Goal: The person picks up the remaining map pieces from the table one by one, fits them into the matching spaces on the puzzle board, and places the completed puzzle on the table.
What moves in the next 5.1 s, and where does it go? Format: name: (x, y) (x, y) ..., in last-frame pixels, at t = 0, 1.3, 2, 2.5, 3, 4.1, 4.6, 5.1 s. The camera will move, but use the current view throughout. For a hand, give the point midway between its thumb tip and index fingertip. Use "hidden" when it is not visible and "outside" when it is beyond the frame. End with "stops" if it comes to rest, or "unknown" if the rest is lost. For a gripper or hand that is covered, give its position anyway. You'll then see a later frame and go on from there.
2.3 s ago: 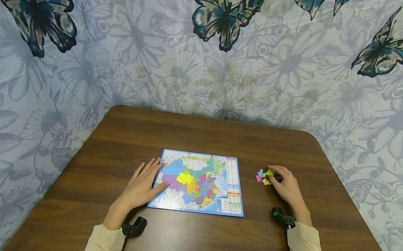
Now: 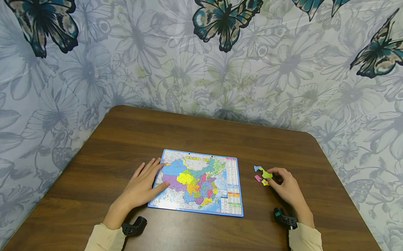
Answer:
green map puzzle piece: (266, 174) (259, 167) (254, 169) (253, 170) (253, 170) (253, 171) (251, 167) (246, 165)
right hand: (269, 177) (264, 171) (259, 172) (258, 173) (256, 174) (256, 175) (255, 171) (250, 168)

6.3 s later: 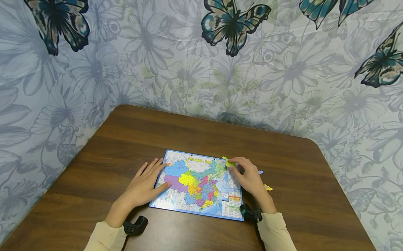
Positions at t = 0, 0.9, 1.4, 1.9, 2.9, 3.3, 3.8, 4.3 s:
green map puzzle piece: (228, 163) (220, 166) stops
right hand: (229, 166) (221, 168) (220, 167) (219, 168) (217, 168) (218, 168) (224, 169) (238, 168)

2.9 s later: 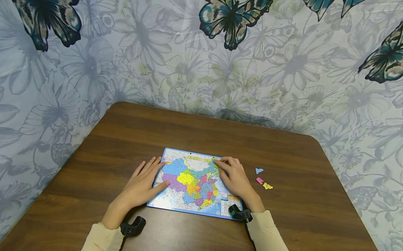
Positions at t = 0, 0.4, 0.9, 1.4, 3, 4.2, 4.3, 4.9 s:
blue map puzzle piece: (259, 170) (259, 170) (259, 170) (259, 170) (258, 170) (251, 169) (249, 168) (241, 167)
right hand: (216, 167) (217, 167) (223, 168) (237, 167) (258, 169) (252, 168) (251, 168) (243, 167)

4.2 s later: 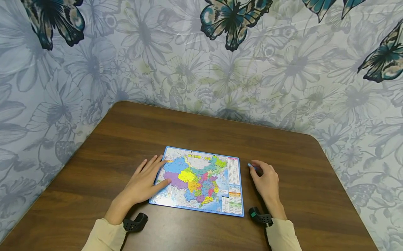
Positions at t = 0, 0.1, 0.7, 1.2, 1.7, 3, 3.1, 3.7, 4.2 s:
blue map puzzle piece: (251, 166) (249, 166) (241, 164) (238, 164) (229, 163) (218, 169) stops
right hand: (252, 166) (251, 166) (243, 165) (240, 164) (230, 164) (217, 170) stops

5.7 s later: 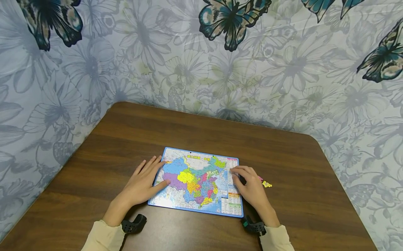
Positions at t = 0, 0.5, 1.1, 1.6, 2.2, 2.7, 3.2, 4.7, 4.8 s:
pink map puzzle piece: (261, 179) (260, 179) (259, 179) (256, 177) (252, 176) (252, 177) (249, 173) (219, 171) (216, 172)
right hand: (232, 175) (248, 174) (258, 176) (257, 177) (252, 177) (252, 178) (249, 175) (217, 175) (215, 176)

